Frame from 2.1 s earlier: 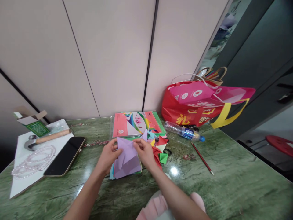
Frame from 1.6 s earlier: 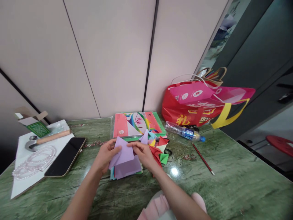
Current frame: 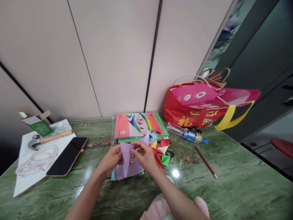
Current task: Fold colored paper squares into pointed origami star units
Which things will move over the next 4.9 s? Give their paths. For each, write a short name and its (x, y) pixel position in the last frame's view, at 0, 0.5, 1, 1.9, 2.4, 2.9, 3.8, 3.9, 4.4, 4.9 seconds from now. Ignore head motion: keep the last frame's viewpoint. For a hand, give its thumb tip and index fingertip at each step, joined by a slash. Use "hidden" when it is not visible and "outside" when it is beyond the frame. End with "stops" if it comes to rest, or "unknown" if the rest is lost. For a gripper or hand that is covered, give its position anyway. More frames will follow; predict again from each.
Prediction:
purple folded origami unit: (126, 155) (126, 154) (126, 152) (129, 147) (130, 151) (134, 148) (129, 144) (128, 145) (127, 146) (125, 147)
left hand: (134, 153)/(135, 147) (132, 151)/(130, 147) (127, 147)/(124, 141) (128, 148)/(129, 141) (127, 148)/(131, 144) (133, 152)/(136, 148) (127, 150)/(123, 139) (127, 149)/(124, 140) (129, 148)/(125, 145) (129, 149)/(126, 145)
right hand: (132, 150)/(131, 144) (130, 152)/(128, 143) (131, 149)/(127, 143) (135, 146)/(134, 142) (132, 149)/(133, 142) (133, 148)/(135, 146) (133, 147)/(135, 147) (133, 148)/(134, 147) (132, 147)/(137, 140) (130, 152)/(130, 152)

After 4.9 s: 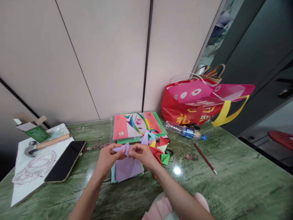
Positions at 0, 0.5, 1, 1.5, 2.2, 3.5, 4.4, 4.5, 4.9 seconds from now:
purple folded origami unit: (124, 149) (124, 149) (124, 148) (125, 147) (128, 147) (128, 151) (131, 145) stops
left hand: (127, 150)/(124, 147) (128, 151)/(125, 146) (129, 152)/(125, 146) (128, 149)/(124, 143) (130, 151)/(122, 140) (125, 147)/(125, 153) (128, 152)/(128, 149) (126, 149)/(126, 147) (127, 150)/(127, 145)
right hand: (129, 153)/(129, 153) (128, 153)/(129, 153) (129, 152)/(129, 150) (129, 151)/(131, 149) (129, 152)/(134, 142) (128, 156)/(127, 153) (131, 148)/(133, 147) stops

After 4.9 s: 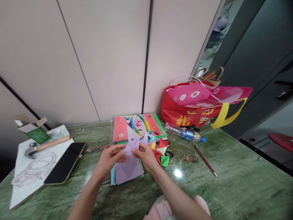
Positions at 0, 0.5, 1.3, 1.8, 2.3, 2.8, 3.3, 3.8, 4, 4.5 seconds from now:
purple folded origami unit: (132, 147) (131, 147) (153, 136) (160, 140) stops
purple paper square: (129, 169) (129, 169) (129, 169) (129, 169) (126, 157) (123, 144) (127, 145) (124, 145) (124, 145) (126, 151)
left hand: (127, 152)/(127, 147) (126, 151)/(125, 147) (127, 175)/(126, 163) (128, 182)/(129, 171) unknown
right hand: (132, 149)/(134, 149) (132, 149)/(131, 150) (150, 138)/(150, 137) (145, 138)/(144, 140) (141, 141)/(141, 142) (135, 144)/(136, 138) (133, 147)/(133, 148) (133, 148)/(131, 149) (132, 149)/(130, 149) (131, 150)/(132, 148)

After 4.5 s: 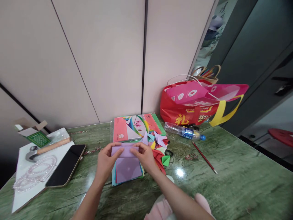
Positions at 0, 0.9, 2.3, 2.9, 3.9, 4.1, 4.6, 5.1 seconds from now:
purple paper square: (125, 151) (125, 158) (126, 152) stops
left hand: (123, 149)/(121, 145) (120, 152)/(119, 154) (124, 152)/(122, 146) stops
right hand: (131, 150)/(132, 148) (131, 156)/(128, 151) (133, 148)/(132, 145) stops

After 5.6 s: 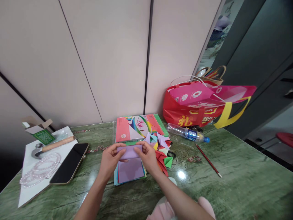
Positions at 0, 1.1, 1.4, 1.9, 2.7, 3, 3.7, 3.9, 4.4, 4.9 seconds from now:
left hand: (128, 149)/(126, 145) (129, 152)/(127, 148) (135, 153)/(132, 147) (138, 154)/(136, 153) (137, 154)/(136, 150) (133, 152)/(130, 149) (126, 150)/(125, 149) (127, 149)/(124, 150) (130, 156)/(130, 152) (130, 158)/(132, 144)
right hand: (135, 148)/(137, 145) (134, 150)/(134, 151) (138, 146)/(138, 147) (138, 147)/(138, 147) (138, 146)/(138, 147) (137, 147)/(138, 147) (137, 147)/(138, 148) (137, 147)/(137, 148) (136, 149)/(136, 149) (134, 150)/(134, 151)

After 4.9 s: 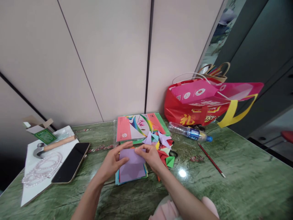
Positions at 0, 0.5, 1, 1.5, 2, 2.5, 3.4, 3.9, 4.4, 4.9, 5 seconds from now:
purple paper square: (131, 155) (131, 151) (131, 149) (122, 145) (132, 149) (136, 145) (131, 148) (131, 150) (133, 144) (136, 147) (134, 149)
left hand: (131, 158)/(133, 144) (129, 156)/(132, 149) (131, 156)/(131, 145) (124, 152)/(122, 142) (130, 156)/(129, 147) (121, 146)/(122, 145) (126, 151)/(128, 151) (125, 151)/(126, 157) (127, 145)/(129, 147) (130, 151)/(128, 145) (131, 151)/(128, 145)
right hand: (135, 150)/(136, 151) (131, 158)/(137, 140) (133, 155)/(135, 143) (143, 143)/(145, 137) (135, 152)/(138, 143) (139, 147)/(140, 140) (135, 153)/(134, 141) (130, 161)/(131, 160) (133, 153)/(134, 153) (132, 154)/(135, 147) (133, 154)/(135, 149)

